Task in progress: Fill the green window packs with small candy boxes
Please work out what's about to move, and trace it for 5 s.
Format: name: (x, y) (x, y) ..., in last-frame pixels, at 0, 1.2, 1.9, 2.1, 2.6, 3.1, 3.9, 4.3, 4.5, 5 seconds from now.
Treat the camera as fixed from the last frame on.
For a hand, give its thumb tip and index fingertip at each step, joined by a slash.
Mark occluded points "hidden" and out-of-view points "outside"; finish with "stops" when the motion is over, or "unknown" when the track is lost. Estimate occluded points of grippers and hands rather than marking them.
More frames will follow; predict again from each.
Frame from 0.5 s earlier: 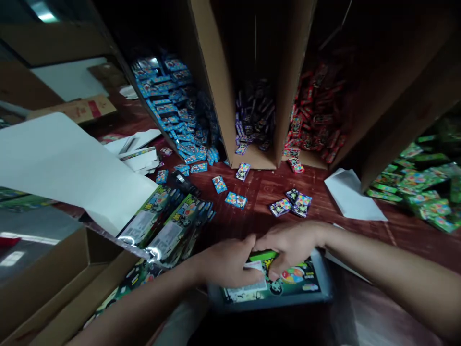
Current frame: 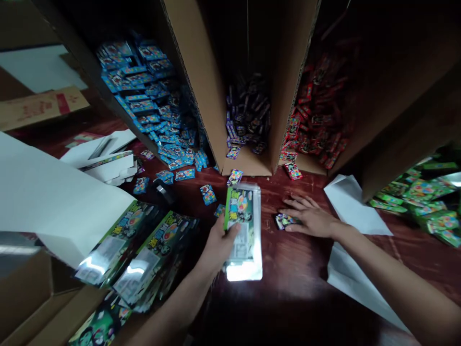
stack of flat green window packs: (243, 231) (280, 214) stops
green window pack: hidden (266, 282) (261, 292) (261, 292) (261, 292) (261, 292) (268, 299) (259, 327) (256, 319) (267, 308)
blue candy box: (220, 210) (220, 210) (232, 216) (236, 216) (239, 220) (323, 310) (329, 323) (326, 326) (338, 332) outside
purple candy box: (235, 178) (235, 178) (235, 178) (235, 178) (251, 183) (351, 338) outside (338, 341) outside outside
purple candy box: (285, 221) (305, 214) stops
left hand: (242, 224)/(239, 213) (273, 285)/(271, 271) (232, 232)/(236, 214) (231, 222)/(240, 209) (234, 213)/(236, 202) (325, 313)/(332, 284) (276, 342)/(317, 310) outside/(276, 310) outside/(265, 297) (259, 332)/(283, 291)
right hand: (287, 230)/(279, 212) (294, 284)/(285, 261) (276, 263)/(280, 253) (256, 205)/(258, 186) (254, 198)/(257, 179) outside/(375, 316) outside outside/(327, 301) outside/(336, 308) outside/(313, 316)

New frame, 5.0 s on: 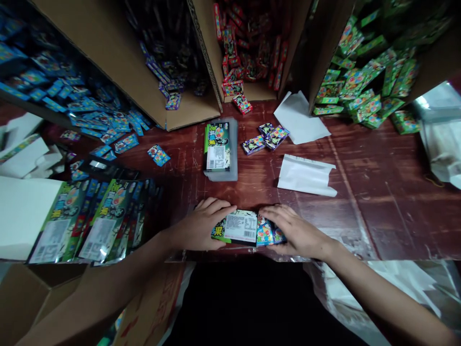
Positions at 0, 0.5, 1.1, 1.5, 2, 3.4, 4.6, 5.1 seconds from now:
green window pack: (230, 226) (236, 221) (240, 216) (243, 219) (241, 204) (241, 204) (241, 204) (250, 204)
blue candy box: (264, 231) (262, 220) hidden hidden hidden hidden hidden hidden
purple candy box: (278, 232) (278, 221) (272, 215) (271, 218) hidden hidden hidden hidden
red candy box: (242, 104) (242, 104) (242, 104) (242, 104) (242, 104) (305, 233) (308, 231) (295, 232)
green candy box: hidden hidden hidden hidden hidden (350, 229) (336, 238) (320, 240)
left hand: (223, 241)/(237, 208) (227, 236)/(236, 202) (235, 233)/(242, 200) (231, 234)/(242, 201) (245, 138)/(256, 126) (320, 250)/(332, 215) (314, 253)/(332, 206) (255, 228)/(265, 187)
right hand: (270, 250)/(260, 215) (283, 240)/(277, 208) (275, 238)/(274, 209) (275, 237)/(271, 207) (321, 158)/(323, 136) (346, 250)/(364, 205) (326, 259)/(342, 209) (306, 254)/(319, 210)

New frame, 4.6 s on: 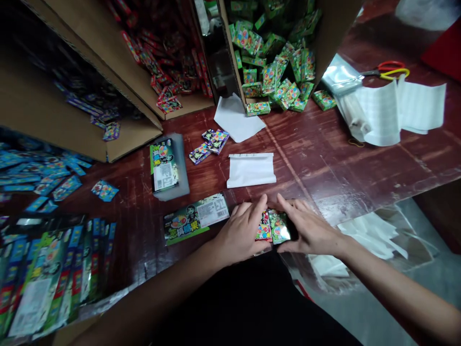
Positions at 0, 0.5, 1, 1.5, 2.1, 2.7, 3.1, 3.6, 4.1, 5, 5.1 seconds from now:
green window pack: (196, 218) (203, 217) (207, 238) (213, 239) (218, 232) (211, 238) (215, 236) (217, 229) (222, 225) (238, 220) (238, 219)
red candy box: (264, 226) (250, 231) (252, 213) (238, 237) hidden hidden hidden hidden hidden hidden hidden
green candy box: (280, 226) (267, 233) (267, 222) (247, 239) (240, 229) hidden hidden hidden hidden hidden hidden
left hand: (269, 246)/(268, 197) (210, 240)/(207, 198) (209, 259)/(213, 222) (214, 260)/(220, 223) (217, 252)/(221, 215) (203, 213)/(198, 197) (197, 214)/(191, 209) (205, 197)/(210, 194) (217, 199)/(220, 198) (241, 190)/(240, 191) (241, 189)/(240, 190)
right hand: (279, 249)/(277, 197) (261, 250)/(259, 205) (254, 232)/(257, 199) (247, 266)/(236, 215) (249, 245)/(235, 213) (224, 211)/(221, 198) (211, 207)/(212, 190) (226, 202)/(222, 194) (233, 198)/(231, 199) (247, 155)/(246, 157) (247, 152)/(248, 155)

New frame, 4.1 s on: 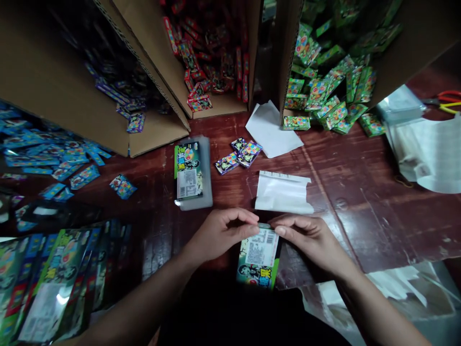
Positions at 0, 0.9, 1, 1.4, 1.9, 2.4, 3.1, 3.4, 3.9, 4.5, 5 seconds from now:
green window pack: (259, 258) (269, 246) (270, 245) (272, 247) (264, 263) (221, 225) (226, 284) (222, 289) (215, 304) (222, 296) (221, 296)
white sticker sheet: (283, 192) (284, 194) (285, 194) (280, 201) stops
left hand: (258, 228)/(258, 226) (274, 214)/(273, 215) (275, 214)/(274, 214) (270, 225)/(277, 220) (266, 236)/(269, 228) (192, 226)/(177, 201) (217, 262)/(217, 247) (209, 248)/(206, 241) (210, 261)/(212, 256) (219, 263)/(220, 259) (220, 262)/(226, 256)
right hand: (275, 231)/(271, 229) (285, 176)/(282, 176) (290, 174)/(287, 177) (295, 218)/(283, 189) (281, 235)/(280, 207) (280, 239)/(312, 199) (247, 256)/(260, 219) (241, 256)/(256, 219) (226, 260)/(241, 214) (247, 262)/(243, 239) (233, 260)/(233, 248)

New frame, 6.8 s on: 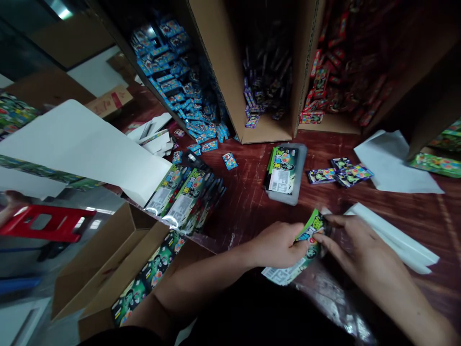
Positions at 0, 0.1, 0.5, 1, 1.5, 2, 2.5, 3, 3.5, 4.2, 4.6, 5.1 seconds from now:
green window pack: (297, 250) (299, 250) (296, 244) (285, 242) (279, 226) (297, 218) stops
blue candy box: (230, 161) (230, 161) (230, 161) (230, 161) (230, 161) (230, 162) (273, 202) (346, 269) (345, 271) (329, 260) stops
purple candy box: (321, 176) (321, 176) (321, 176) (321, 176) (321, 176) (315, 174) (374, 256) (384, 297) (379, 293) (366, 284) stops
red candy box: hidden hidden hidden hidden hidden hidden hidden hidden hidden (319, 93) (359, 161) (433, 321)
green candy box: (441, 158) (441, 158) (441, 158) (441, 158) (441, 158) (441, 158) (441, 158) (441, 158) (441, 158) (441, 158) (459, 168) outside
left hand: (310, 245)/(307, 245) (312, 246)/(307, 248) (306, 245)/(299, 248) (293, 257)/(295, 238) (274, 210)/(271, 203) (232, 170)/(229, 145) unknown
right hand: (320, 239)/(325, 223) (321, 239)/(324, 231) (317, 237)/(326, 220) (307, 240)/(301, 231) (290, 218)/(289, 221) (322, 178)/(313, 164) (388, 267)/(391, 235) (437, 337)/(412, 290) (391, 328)/(415, 275) outside (458, 180)/outside outside

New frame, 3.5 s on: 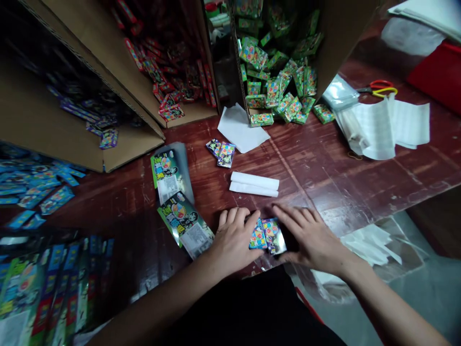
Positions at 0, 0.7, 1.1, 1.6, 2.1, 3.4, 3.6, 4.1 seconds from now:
green window pack: (186, 226) (186, 226) (186, 226) (186, 226) (205, 239) (169, 285) (192, 277) (196, 271)
blue candy box: (257, 235) (246, 235) (246, 235) (246, 235) (246, 235) (246, 235) (246, 235) (239, 240)
purple candy box: (274, 235) (269, 233) (269, 233) (269, 233) (269, 233) (259, 229) (260, 227) hidden
red candy box: hidden (164, 98) (223, 147) (300, 227) (287, 235) (292, 221) stops
green candy box: (261, 119) (261, 119) (267, 126) (331, 215) (307, 206) (306, 223) stops
left hand: (264, 252)/(263, 215) (185, 105)/(184, 100) (226, 128)/(226, 126) (314, 242)/(312, 212) (191, 239)/(226, 228) (241, 271)/(226, 218) (203, 301)/(199, 238) (200, 290)/(196, 247)
right hand: (280, 259)/(274, 213) (275, 131)/(273, 113) (269, 136)/(268, 116) (322, 226)/(324, 193) (292, 261)/(278, 215) (254, 220)/(263, 211) (251, 247)/(254, 207) (236, 268)/(226, 235)

